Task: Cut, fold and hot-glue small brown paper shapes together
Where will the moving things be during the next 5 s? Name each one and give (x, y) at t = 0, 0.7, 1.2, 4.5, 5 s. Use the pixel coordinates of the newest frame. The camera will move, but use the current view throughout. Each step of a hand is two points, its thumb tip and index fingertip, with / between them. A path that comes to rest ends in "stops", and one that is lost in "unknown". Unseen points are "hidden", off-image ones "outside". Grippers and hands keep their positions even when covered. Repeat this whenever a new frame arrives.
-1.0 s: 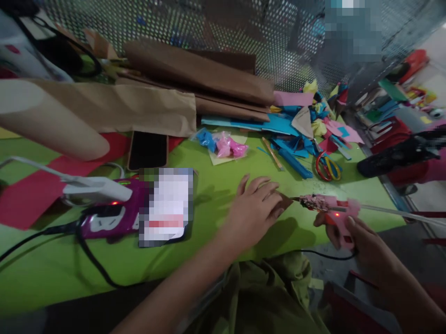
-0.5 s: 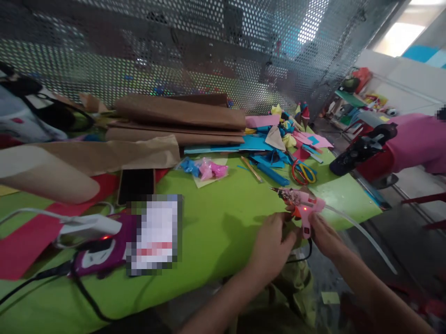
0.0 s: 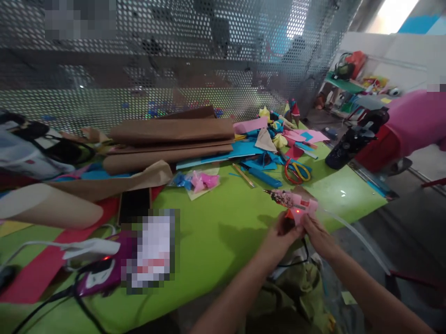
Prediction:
pink hot glue gun: (297, 204) (293, 206) (293, 207) (308, 210) (309, 212)
long translucent glue stick: (361, 236) (380, 254) (377, 254) (342, 204) (345, 206)
left hand: (306, 225)/(300, 214) (295, 223)/(298, 225) (295, 225)/(297, 226) (266, 235)/(270, 230) (263, 235)/(271, 227)
right hand: (299, 215)/(290, 219) (322, 218)/(328, 217) (319, 218)/(325, 217) (304, 217)/(308, 228) (304, 220)/(304, 222)

